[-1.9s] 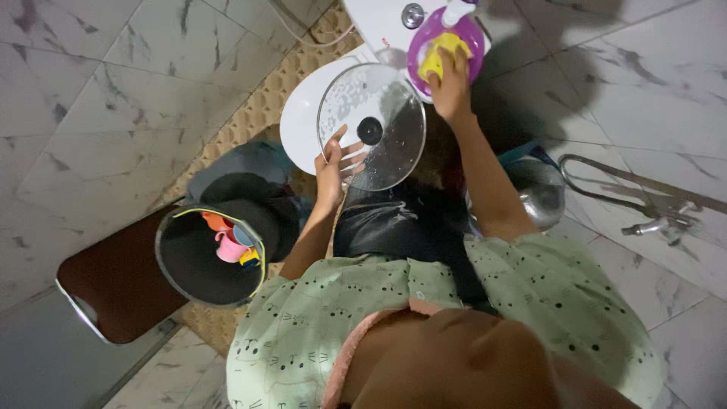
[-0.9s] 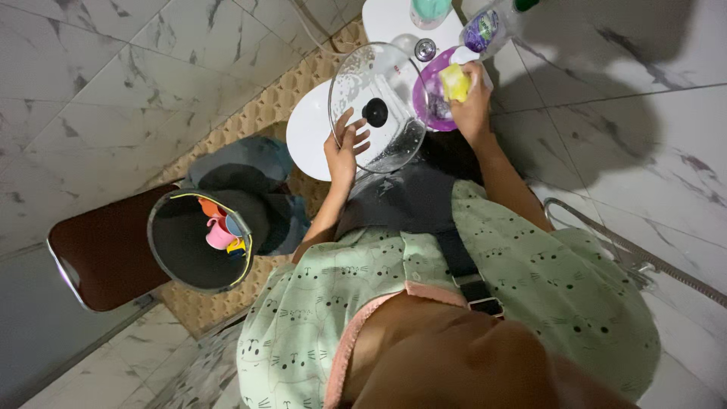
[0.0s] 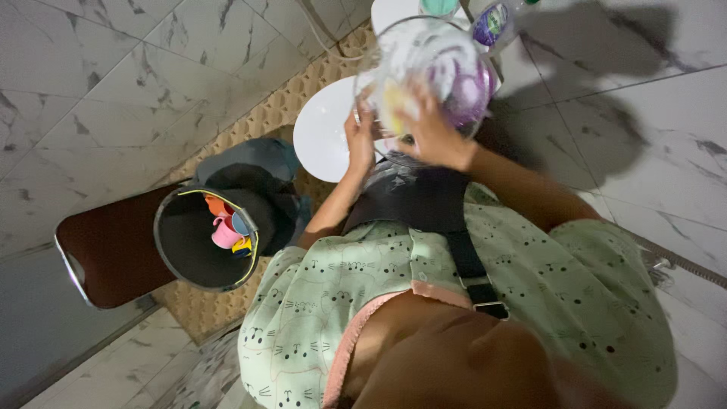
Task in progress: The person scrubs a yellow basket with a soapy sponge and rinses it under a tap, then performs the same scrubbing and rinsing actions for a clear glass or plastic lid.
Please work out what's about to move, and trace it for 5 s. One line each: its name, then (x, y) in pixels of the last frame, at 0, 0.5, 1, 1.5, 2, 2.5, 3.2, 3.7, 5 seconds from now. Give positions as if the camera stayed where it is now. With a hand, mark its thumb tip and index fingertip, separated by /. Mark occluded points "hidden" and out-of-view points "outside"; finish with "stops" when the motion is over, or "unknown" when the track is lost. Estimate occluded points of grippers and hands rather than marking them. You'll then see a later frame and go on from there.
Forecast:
glass pot lid with black knob: (423, 82) (437, 90) (430, 95) (414, 76) (422, 86) (387, 99) (379, 94) (405, 79) (432, 113)
yellow sponge: (396, 108) (409, 147) (404, 126) (432, 136) (488, 118) (442, 135) (454, 93) (464, 71) (408, 88)
left hand: (365, 103)/(370, 87) (368, 99)/(380, 86) (360, 106)/(378, 92) (348, 93)/(357, 76) (348, 82)/(363, 71) (342, 101)/(349, 89) (342, 110)/(350, 102) (370, 99)/(382, 90) (372, 110)/(391, 115)
right hand: (402, 140)/(409, 123) (405, 140)/(399, 131) (400, 148)/(394, 109) (424, 137)/(425, 119) (467, 106)/(481, 90) (436, 140)/(433, 116) (447, 86)/(451, 71) (461, 51)/(468, 37) (411, 94)/(398, 74)

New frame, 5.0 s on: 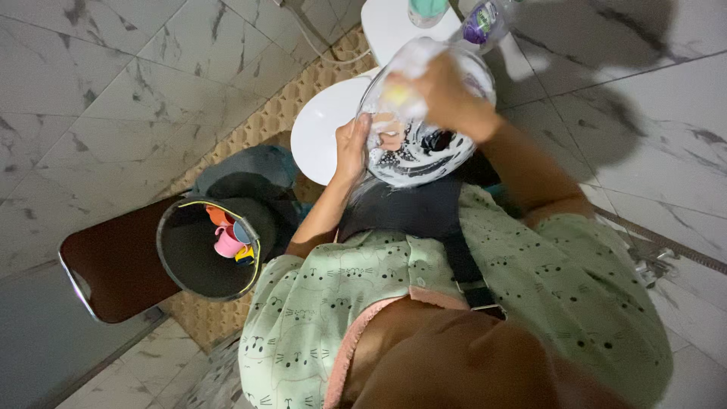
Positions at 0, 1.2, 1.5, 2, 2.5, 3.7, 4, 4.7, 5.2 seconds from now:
glass pot lid with black knob: (425, 116) (408, 110) (366, 97) (383, 90) (385, 111) (459, 289) (512, 278) (555, 281) (547, 273)
yellow sponge: (400, 92) (402, 81) (454, 105) (448, 93) (449, 91) (449, 91) (449, 91) hidden hidden
chrome tap handle: hidden hidden hidden hidden hidden hidden (659, 322) (637, 271) (637, 271)
left hand: (364, 115)/(383, 119) (358, 124)/(368, 134) (312, 120)/(328, 129) (346, 119)/(359, 116) (345, 143)/(359, 141) (426, 269)/(435, 269) (481, 263)/(479, 273) (526, 261)/(534, 266) (517, 244)/(524, 255)
right hand: (402, 98)/(388, 80) (392, 93)/(392, 71) (439, 102)/(449, 81) (447, 103)/(450, 85) (441, 100)/(439, 87) (485, 317)/(495, 313) (633, 297)/(648, 298) (590, 278)/(593, 277) (570, 257)/(573, 239)

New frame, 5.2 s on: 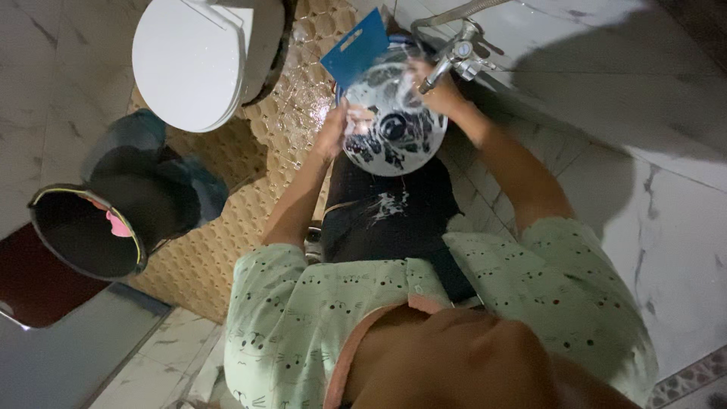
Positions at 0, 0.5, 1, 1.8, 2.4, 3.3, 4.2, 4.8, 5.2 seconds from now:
glass pot lid with black knob: (393, 119) (423, 109) (419, 131) (386, 112) (408, 121) (409, 120) (437, 117) (408, 120) (378, 111)
left hand: (343, 98)/(363, 109) (383, 105)/(392, 118) (414, 97)/(414, 93) (347, 97)/(354, 113) (374, 75)/(376, 82) (368, 113)/(381, 100) (404, 131)/(406, 131) (380, 94)/(394, 98) (340, 110)/(350, 106)
right hand: (409, 88)/(402, 63) (471, 116)/(465, 116) (473, 95)/(461, 109) (396, 90)/(400, 80) (429, 109)/(421, 100) (376, 100)/(374, 65) (450, 135)/(458, 125) (426, 89)/(443, 72) (408, 120)/(400, 96)

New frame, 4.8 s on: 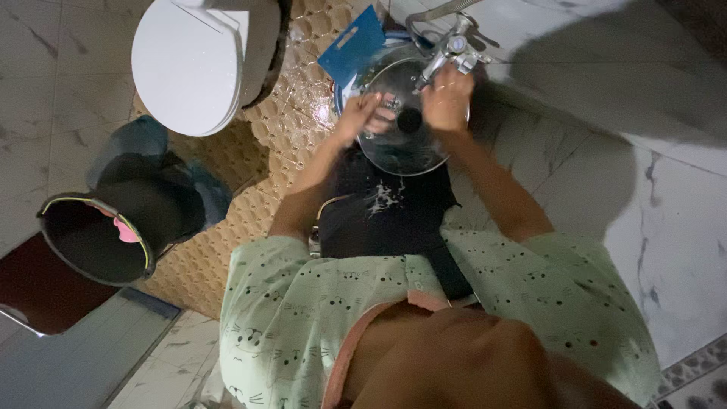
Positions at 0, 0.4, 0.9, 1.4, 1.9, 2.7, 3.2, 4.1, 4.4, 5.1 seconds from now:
glass pot lid with black knob: (407, 117) (377, 110) (391, 126) (413, 105) (409, 108) (401, 107) (447, 114) (384, 94) (387, 99) (407, 111)
left hand: (378, 93)/(392, 96) (339, 110)/(349, 105) (349, 121)/(361, 121) (394, 59)/(414, 74) (366, 100)/(380, 86) (375, 79)/(370, 74) (400, 91)/(406, 103) (338, 97)/(354, 100) (336, 99)/(352, 102) (375, 87)/(386, 101)
right hand: (424, 85)/(441, 68) (407, 117)/(398, 94) (414, 92)/(406, 81) (437, 130)/(431, 113) (423, 156)/(425, 130) (431, 97)/(427, 95) (488, 128)/(477, 134) (405, 112)/(405, 87) (401, 84)/(404, 56) (427, 87)/(433, 87)

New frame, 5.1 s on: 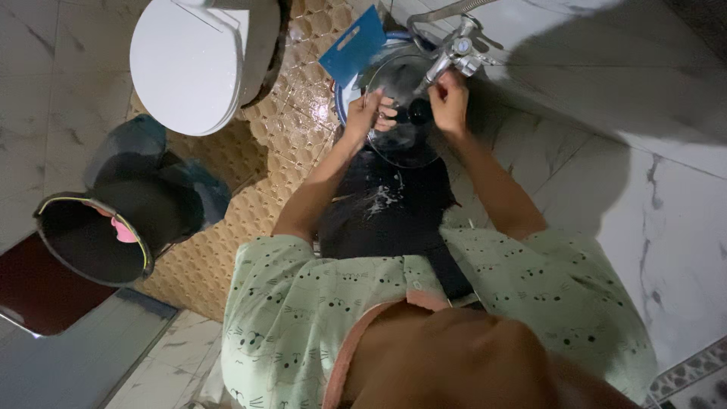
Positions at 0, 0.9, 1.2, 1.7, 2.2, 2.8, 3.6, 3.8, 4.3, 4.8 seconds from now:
glass pot lid with black knob: (409, 111) (421, 107) (403, 116) (384, 88) (387, 91) (388, 102) (224, 255) (197, 263) (119, 236) (120, 227)
left hand: (376, 87)/(387, 101) (395, 127)/(393, 125) (384, 94)/(380, 93) (345, 97)/(358, 106) (363, 97)/(376, 103) (360, 136)/(359, 137) (192, 295)/(194, 290) (176, 309)/(178, 303) (187, 273)/(184, 272) (142, 254)/(153, 261)
right hand: (428, 87)/(434, 87) (476, 110)/(458, 119) (456, 88)/(445, 106) (404, 138)/(401, 117) (462, 104)/(491, 67) (405, 131)/(423, 97) (217, 261)/(214, 261) (177, 267)/(179, 266) (112, 234)/(111, 233) (94, 239)/(91, 232)

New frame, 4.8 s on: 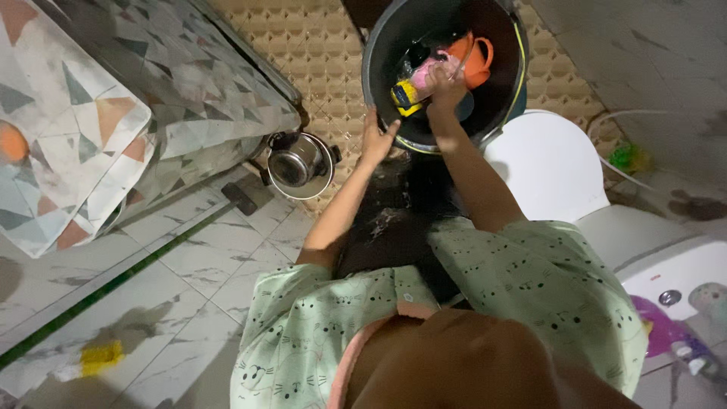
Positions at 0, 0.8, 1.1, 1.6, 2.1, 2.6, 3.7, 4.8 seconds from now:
steel bowl: (460, 346) (460, 346) (460, 346) (460, 346) (460, 346) (460, 346) (464, 357) (454, 330)
left hand: (398, 121)/(375, 105) (391, 108)/(370, 77) (390, 103)/(372, 69) (396, 111)/(380, 76) (397, 120)/(392, 82) (421, 167)/(445, 141) (468, 347)/(487, 346) (482, 374)/(501, 377)
right hand: (436, 62)/(445, 57) (418, 41)/(431, 35) (426, 51)/(438, 36) (438, 45)/(441, 35) (436, 83)/(451, 79) (450, 186)/(460, 179) (473, 384)/(474, 382) (479, 360)/(478, 359)

